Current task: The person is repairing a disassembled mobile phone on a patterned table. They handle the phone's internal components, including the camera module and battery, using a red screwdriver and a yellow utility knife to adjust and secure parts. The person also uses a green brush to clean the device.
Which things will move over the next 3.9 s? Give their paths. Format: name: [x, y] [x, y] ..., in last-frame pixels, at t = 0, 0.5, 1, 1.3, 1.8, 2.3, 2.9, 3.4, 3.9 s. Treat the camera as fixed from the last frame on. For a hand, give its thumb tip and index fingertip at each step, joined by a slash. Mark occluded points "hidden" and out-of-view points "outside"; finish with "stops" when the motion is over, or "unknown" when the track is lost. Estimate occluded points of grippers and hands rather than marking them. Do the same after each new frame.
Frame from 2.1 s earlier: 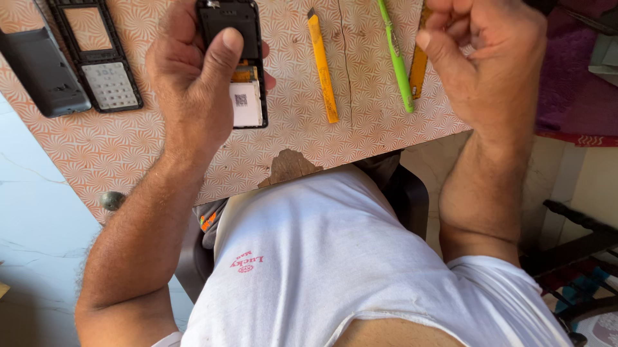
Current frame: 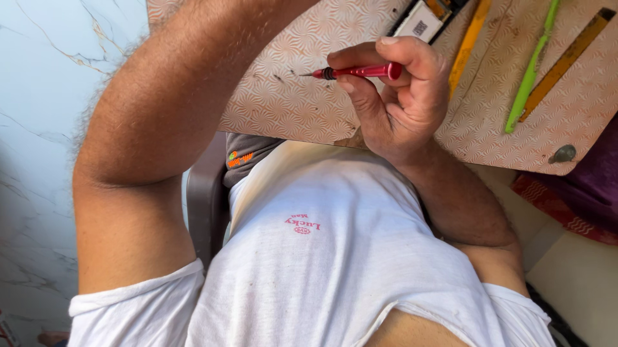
red precision screwdriver: [355, 72] [351, 68] [495, 59] [533, 40] [522, 34] [530, 56] [533, 58] [527, 58] [520, 58]
right hand: [347, 83]/[386, 48] [343, 76]/[380, 41] [500, 61]/[565, 29] [557, 41]/[610, 5] [549, 31]/outside [534, 58]/[611, 41] [531, 60]/outside [525, 60]/outside [516, 57]/[607, 41]

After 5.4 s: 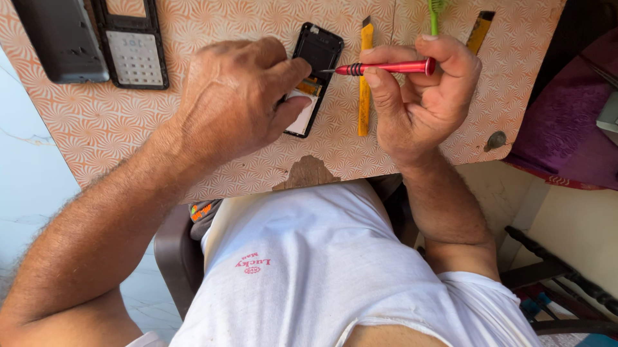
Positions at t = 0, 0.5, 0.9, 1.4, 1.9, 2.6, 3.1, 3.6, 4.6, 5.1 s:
red precision screwdriver: [381, 68] [376, 73] [371, 78] [356, 76] [351, 80] [362, 73] [369, 76] [368, 76] [357, 82] [356, 76]
left hand: [305, 109]/[302, 68] [302, 111]/[298, 58] [302, 110]/[299, 57] [302, 109]/[300, 55] [302, 107]/[298, 56] [298, 111]/[299, 50] [297, 111]/[298, 49] [299, 111]/[297, 50] [299, 111]/[297, 52] [302, 116]/[303, 54]
right hand: [375, 73]/[425, 45] [370, 78]/[417, 51] [363, 82]/[406, 56] [346, 79]/[372, 52] [340, 83]/[361, 63] [352, 74]/[384, 51] [364, 77]/[398, 53] [360, 77]/[394, 51] [346, 89]/[368, 51] [343, 93]/[366, 53]

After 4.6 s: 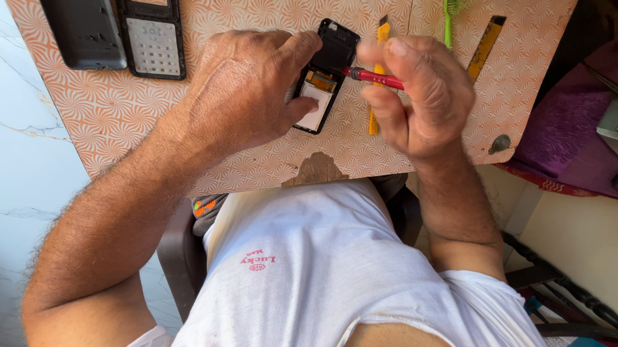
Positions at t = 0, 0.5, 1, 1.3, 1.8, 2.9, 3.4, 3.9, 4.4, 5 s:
red precision screwdriver: [377, 78] [376, 72] [367, 69] [358, 72] [365, 70] [359, 68] [359, 71] [358, 68] [354, 66] [362, 67]
right hand: [363, 85]/[392, 47] [361, 89]/[389, 48] [368, 73]/[384, 46] [363, 80]/[376, 55] [369, 81]/[380, 56] [366, 76]/[373, 59] [361, 88]/[369, 60] [369, 71]/[371, 54] [361, 61]/[364, 45] [354, 81]/[368, 72]

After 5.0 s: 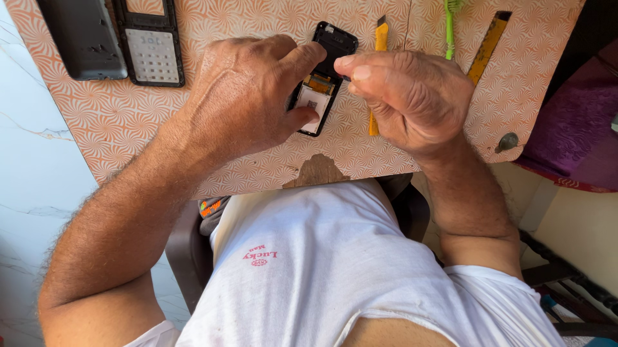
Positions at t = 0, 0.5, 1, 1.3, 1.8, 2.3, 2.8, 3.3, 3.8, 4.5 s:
left hand: [313, 119]/[318, 50] [312, 119]/[316, 51] [308, 112]/[312, 51] [309, 111]/[312, 51] stops
right hand: [349, 85]/[361, 76] [358, 77]/[372, 51] [352, 86]/[366, 65] [355, 81]/[365, 58] [361, 72]/[367, 58] [360, 73]/[363, 61] [354, 73]/[360, 56] [363, 65]/[368, 50] [356, 65]/[367, 50] [349, 69]/[356, 57]

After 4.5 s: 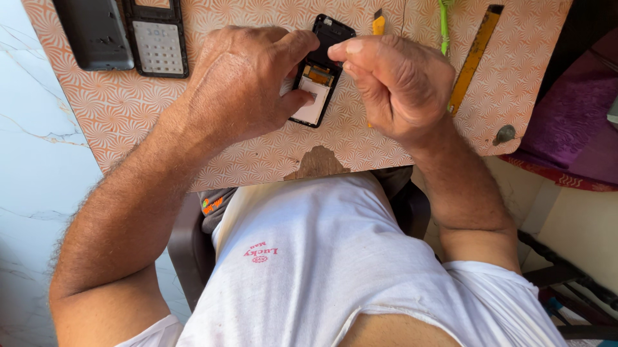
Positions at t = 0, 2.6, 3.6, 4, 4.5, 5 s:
black phone body with exposed internals: [319, 70] [319, 86] stops
red precision screwdriver: hidden [307, 119] [382, 57] [375, 70] [372, 74] [426, 45]
right hand: [348, 61]/[354, 47] [298, 126]/[321, 89] [380, 56]/[431, 12] [369, 75]/[425, 26] [367, 80]/[420, 39] [415, 47]/[473, 10]

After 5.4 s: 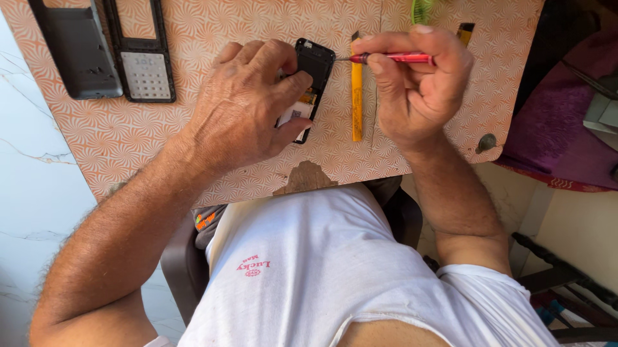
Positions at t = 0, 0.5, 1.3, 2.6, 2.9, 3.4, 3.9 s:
red precision screwdriver: [386, 59] [383, 59] [365, 61] [343, 65] [349, 65] stops
right hand: [378, 62]/[418, 35] [368, 61]/[404, 36] [342, 74]/[369, 33] [356, 73]/[357, 42] [352, 75]/[360, 45] [351, 79]/[361, 50] [351, 80]/[358, 55]

